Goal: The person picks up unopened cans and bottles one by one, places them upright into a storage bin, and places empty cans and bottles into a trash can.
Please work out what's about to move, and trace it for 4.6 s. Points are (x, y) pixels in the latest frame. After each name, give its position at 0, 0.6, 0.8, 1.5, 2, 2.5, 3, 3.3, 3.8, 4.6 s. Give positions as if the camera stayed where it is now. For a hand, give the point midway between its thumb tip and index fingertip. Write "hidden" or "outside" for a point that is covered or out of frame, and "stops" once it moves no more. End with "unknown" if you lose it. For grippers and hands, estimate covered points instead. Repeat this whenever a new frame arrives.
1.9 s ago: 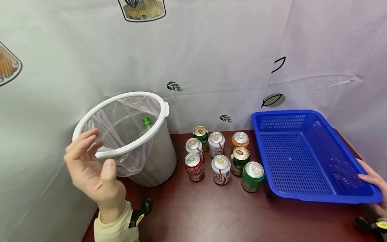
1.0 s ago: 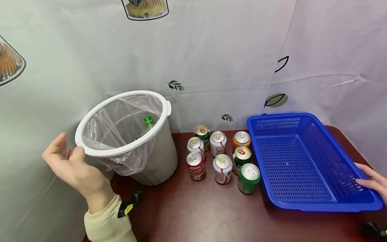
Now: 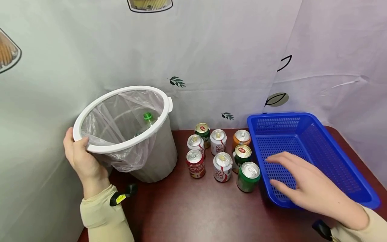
bright green soda can: (249, 177) (246, 177) (246, 178) (242, 191) (243, 191) (243, 191) (244, 190) (253, 178) (280, 154) (299, 133)
left hand: (72, 132) (77, 131) (77, 131) (80, 132) stops
right hand: (267, 174) (245, 176) (245, 178) (240, 193) (240, 193) (240, 193) (241, 191) (248, 178) (278, 149) (299, 128)

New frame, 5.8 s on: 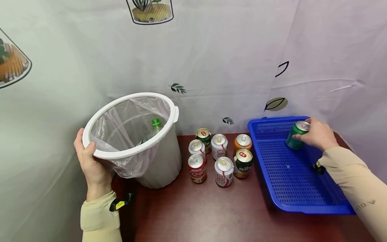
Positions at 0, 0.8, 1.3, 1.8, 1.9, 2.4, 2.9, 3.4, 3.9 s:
white Diet Coke can: (224, 172) (224, 172) (224, 172) (224, 172) (224, 172) (224, 172) (224, 172) (221, 174) (222, 184)
right hand: (302, 130) (303, 131) (303, 130) (289, 132) (281, 136) (241, 159) (216, 171) (218, 170) (220, 182)

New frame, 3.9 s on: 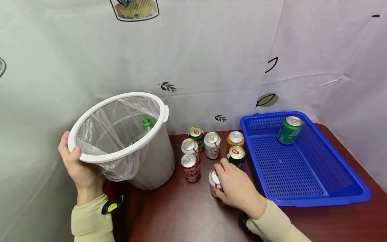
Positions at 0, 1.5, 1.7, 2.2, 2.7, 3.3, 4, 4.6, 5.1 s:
white Diet Coke can: (215, 183) (218, 190) (218, 191) (222, 193) (247, 187) (285, 155) (274, 144) (270, 136) (271, 132)
right hand: (213, 181) (214, 190) (214, 191) (218, 192) (243, 184) (285, 150) (274, 139) (271, 132) (272, 126)

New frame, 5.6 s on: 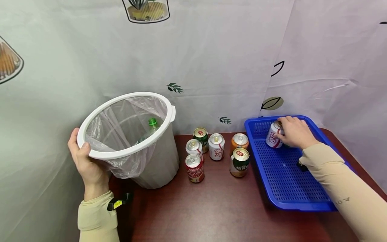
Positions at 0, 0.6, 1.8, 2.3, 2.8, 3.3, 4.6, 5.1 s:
white Diet Coke can: (275, 135) (276, 135) (284, 131) stops
dark green and gold can: (239, 163) (239, 163) (239, 163) (238, 163) (238, 168) (238, 177) (237, 188) (239, 188)
right hand: (277, 128) (279, 132) (240, 160) (236, 168) (236, 173) (236, 183) (236, 185) (237, 186)

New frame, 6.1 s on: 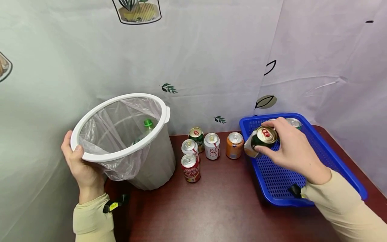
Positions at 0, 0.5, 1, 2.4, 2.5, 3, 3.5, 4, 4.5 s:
dark green and gold can: (261, 141) (263, 133) (257, 133) stops
right hand: (259, 138) (262, 129) (257, 129) stops

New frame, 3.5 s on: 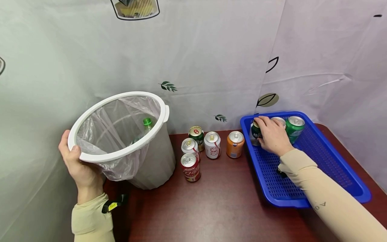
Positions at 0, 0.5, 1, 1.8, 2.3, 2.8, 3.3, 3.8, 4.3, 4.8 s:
orange soda can: (235, 145) (235, 145) (235, 145) (235, 145) (234, 145) (234, 146) (234, 148) (239, 143) (247, 145) (268, 147)
right hand: (257, 129) (257, 129) (257, 128) (234, 136) (231, 142) (232, 142) (232, 144) (239, 139) (250, 140) (273, 142)

